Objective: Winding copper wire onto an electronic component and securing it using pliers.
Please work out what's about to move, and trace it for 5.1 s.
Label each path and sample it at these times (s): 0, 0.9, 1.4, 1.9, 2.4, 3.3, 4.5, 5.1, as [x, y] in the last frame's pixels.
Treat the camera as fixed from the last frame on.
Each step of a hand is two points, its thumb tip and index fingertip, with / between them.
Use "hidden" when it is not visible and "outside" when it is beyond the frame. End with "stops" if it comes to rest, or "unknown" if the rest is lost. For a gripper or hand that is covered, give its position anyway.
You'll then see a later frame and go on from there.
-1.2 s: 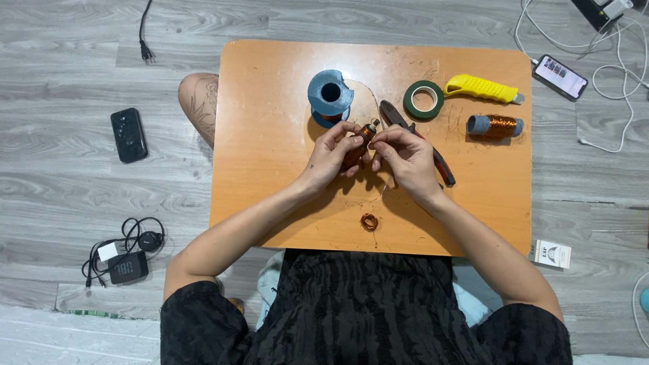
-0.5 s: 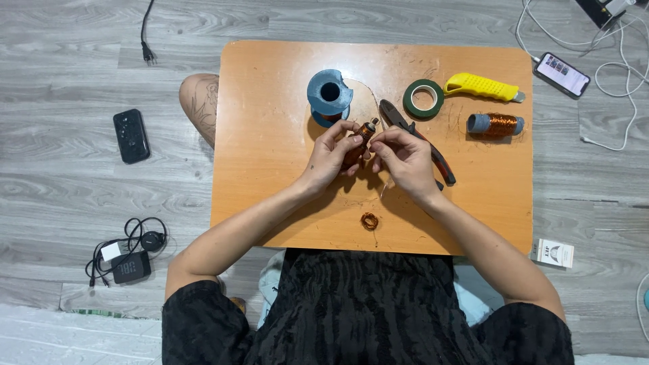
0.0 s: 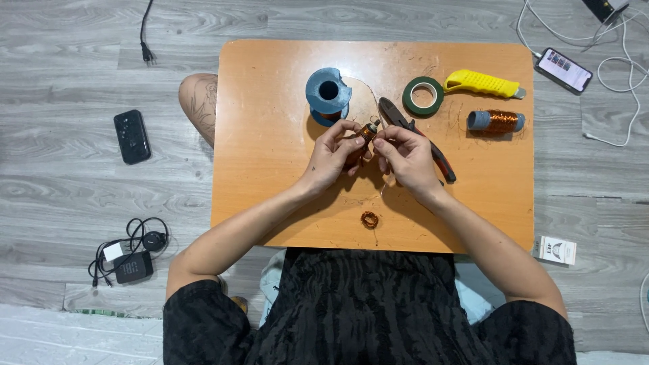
left hand: [362, 138]/[361, 130] [362, 139]/[360, 133] [362, 138]/[360, 132] [359, 138]/[358, 132] [361, 138]/[361, 132] [362, 141]/[364, 135] [363, 147]/[366, 144] [364, 145]/[368, 141]
right hand: [378, 140]/[376, 143] [379, 139]/[377, 141] [378, 138]/[376, 140] [373, 143]/[375, 136] [373, 141]/[377, 136] [377, 140]/[381, 134] [381, 145]/[384, 145] [387, 141]/[391, 142]

